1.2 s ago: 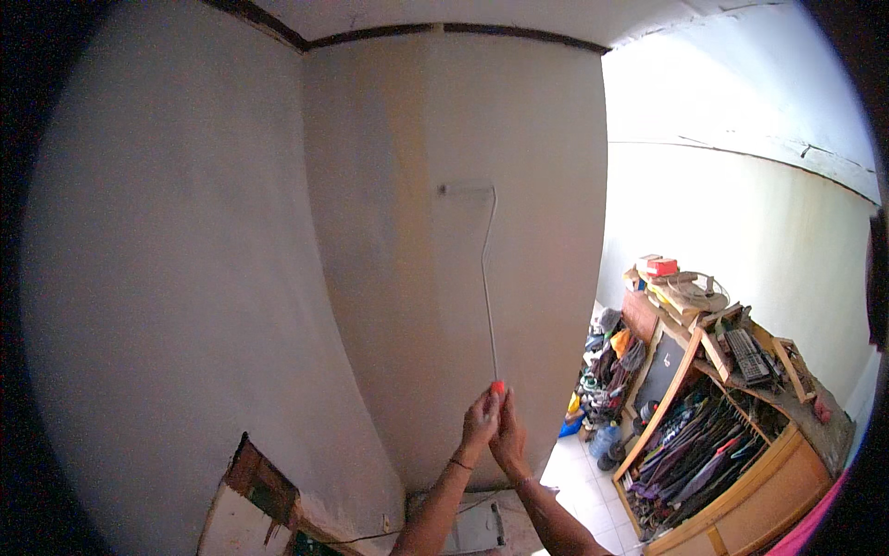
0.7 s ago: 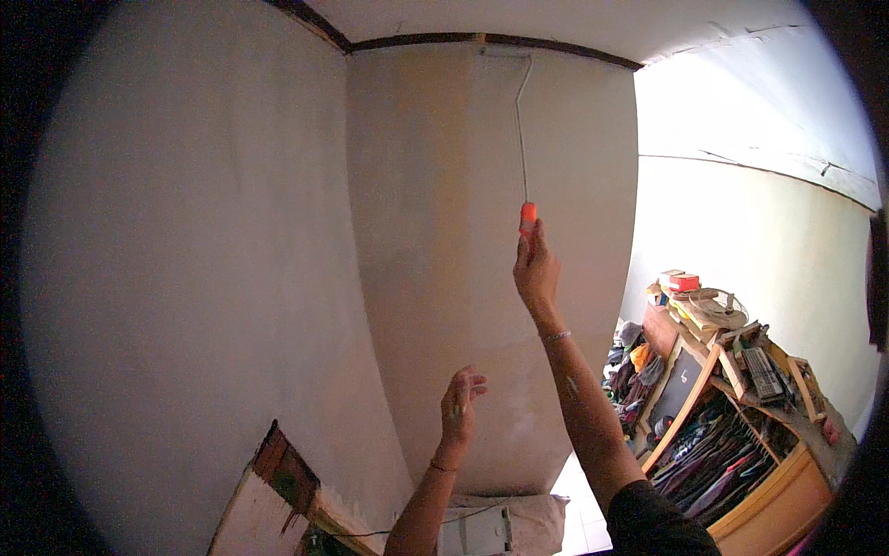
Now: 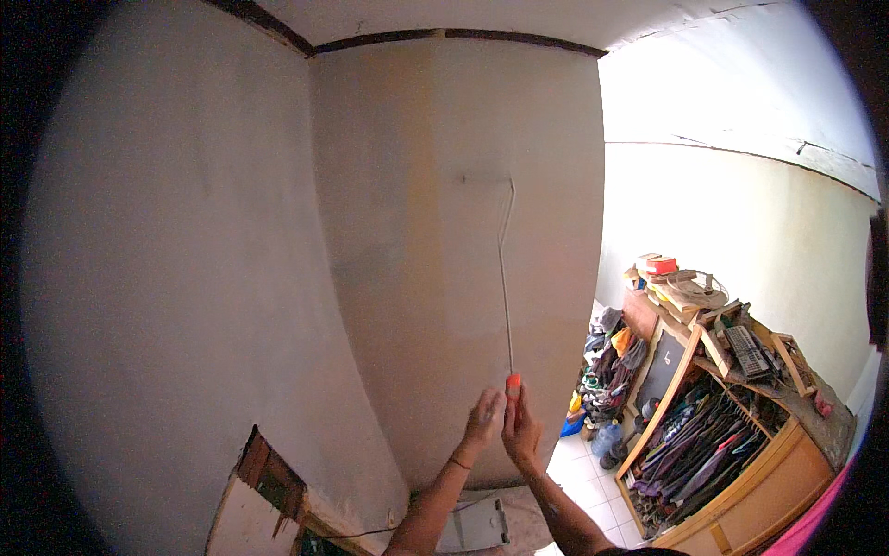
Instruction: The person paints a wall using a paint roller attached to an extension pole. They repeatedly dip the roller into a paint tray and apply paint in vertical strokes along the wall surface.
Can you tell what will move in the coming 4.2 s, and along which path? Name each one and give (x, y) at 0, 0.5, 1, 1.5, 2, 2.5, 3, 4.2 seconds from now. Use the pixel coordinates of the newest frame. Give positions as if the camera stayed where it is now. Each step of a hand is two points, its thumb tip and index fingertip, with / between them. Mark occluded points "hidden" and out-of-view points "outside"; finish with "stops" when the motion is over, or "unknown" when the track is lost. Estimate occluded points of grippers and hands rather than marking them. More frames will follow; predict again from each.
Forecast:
long paint roller with orange handle: (503, 278) (541, 261) (546, 134) (549, 221) (548, 189) (573, 257) (593, 139) (581, 386)
left hand: (499, 399)/(495, 390) (539, 383)/(538, 373) (524, 379)/(524, 370) (529, 393)/(535, 387) (524, 399)/(534, 393) (521, 404)/(531, 401) (524, 402)/(534, 398) (544, 445)/(556, 442)
right hand: (508, 406)/(525, 384) (542, 379)/(560, 354) (562, 223)/(575, 207) (559, 325)/(572, 305) (564, 293)/(573, 273) (576, 370)/(592, 349) (615, 225)/(623, 207) (590, 475)/(601, 457)

